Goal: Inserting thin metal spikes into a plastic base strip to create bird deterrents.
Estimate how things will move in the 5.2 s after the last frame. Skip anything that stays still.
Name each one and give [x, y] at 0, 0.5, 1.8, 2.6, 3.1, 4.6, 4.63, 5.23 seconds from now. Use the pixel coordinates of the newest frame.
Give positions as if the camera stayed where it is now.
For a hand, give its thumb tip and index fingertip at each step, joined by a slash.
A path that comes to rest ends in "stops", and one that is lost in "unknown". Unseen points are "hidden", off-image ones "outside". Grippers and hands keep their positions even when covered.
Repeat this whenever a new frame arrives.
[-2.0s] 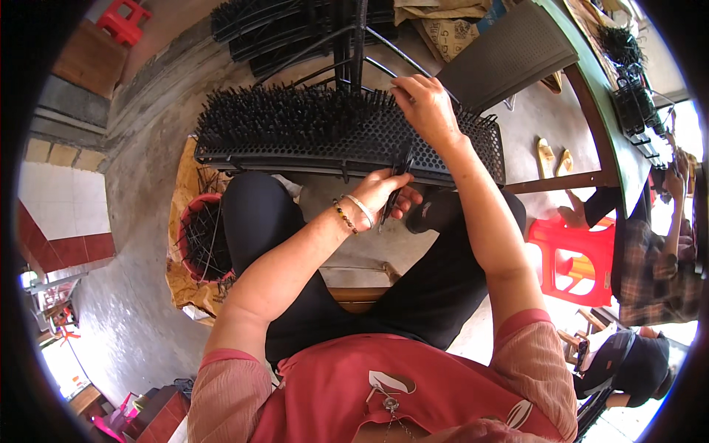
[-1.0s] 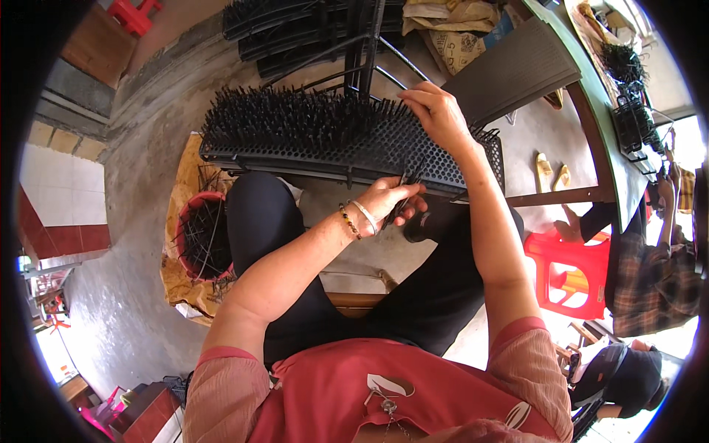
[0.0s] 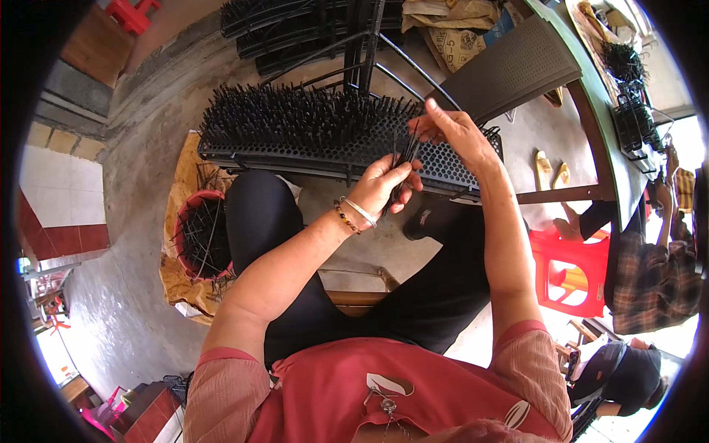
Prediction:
bundle of thin black spikes: [401, 169] [403, 195] [408, 183] [410, 173] [406, 187] [404, 171] [405, 172] [406, 180]
left hand: [409, 164]/[420, 167] [415, 179]/[424, 190] [415, 185]/[421, 192] [419, 179]/[426, 186] [413, 181]/[419, 189] [414, 171]/[424, 173] [415, 170]/[425, 172] unknown
right hand: [422, 114]/[415, 126] [444, 84]/[436, 84] [415, 94]/[418, 88] [424, 116]/[420, 120] [438, 89]/[442, 81] [417, 129]/[418, 129] [415, 133]/[414, 134] [453, 85]/[449, 84]

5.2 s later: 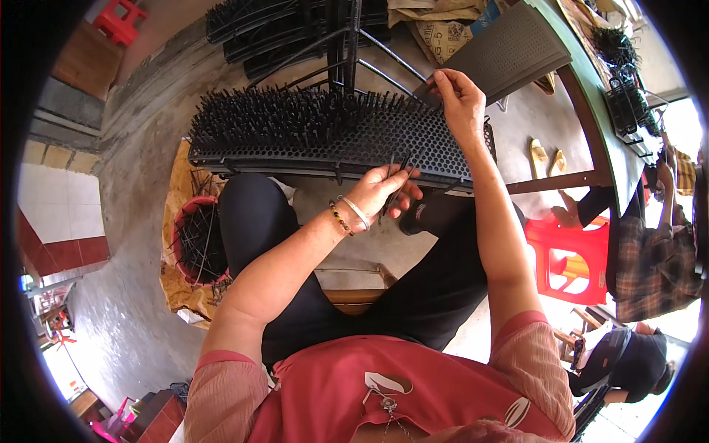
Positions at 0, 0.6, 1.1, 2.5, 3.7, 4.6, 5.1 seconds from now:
right hand: [438, 76]/[433, 75] [425, 85]/[427, 80] [414, 92]/[414, 86] [422, 97]/[414, 83] [423, 109]/[425, 105] [454, 79]/[451, 79] [440, 86]/[439, 83]

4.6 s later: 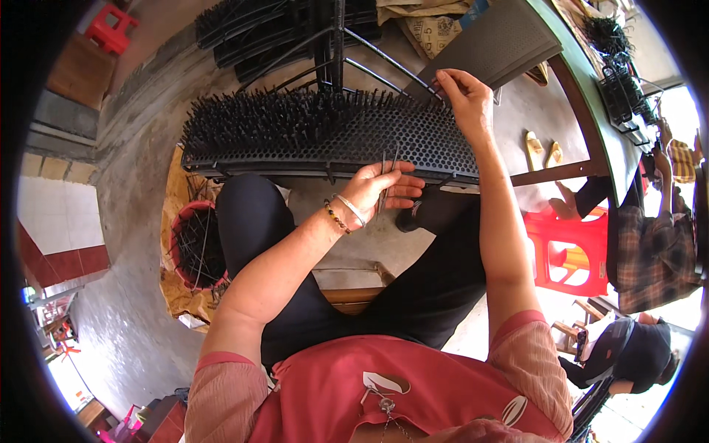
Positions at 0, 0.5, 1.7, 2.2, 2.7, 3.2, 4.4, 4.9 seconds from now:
right hand: [442, 74]/[440, 74] [428, 81]/[428, 78] [429, 84]/[433, 80] [428, 87]/[430, 83] [412, 93]/[416, 86] [432, 81]/[428, 72] [426, 75]/[426, 66] [420, 90]/[423, 79]

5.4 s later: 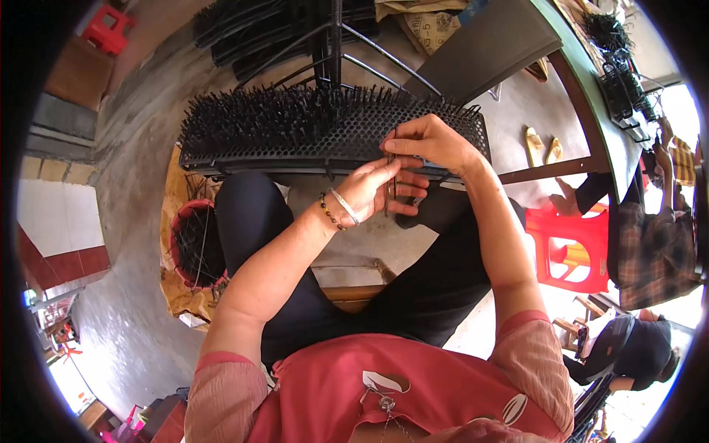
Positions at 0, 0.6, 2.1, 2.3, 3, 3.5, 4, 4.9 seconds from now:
left hand: [398, 159]/[421, 164] [392, 188]/[412, 183] [394, 182]/[414, 176] [395, 182]/[415, 177] [395, 182]/[414, 179] stops
right hand: [391, 143]/[388, 147] [440, 81]/[448, 66] [427, 95]/[426, 87] [430, 95]/[428, 86] [428, 87]/[429, 81] [428, 91]/[430, 85] [430, 91]/[431, 85] [424, 91]/[422, 85]

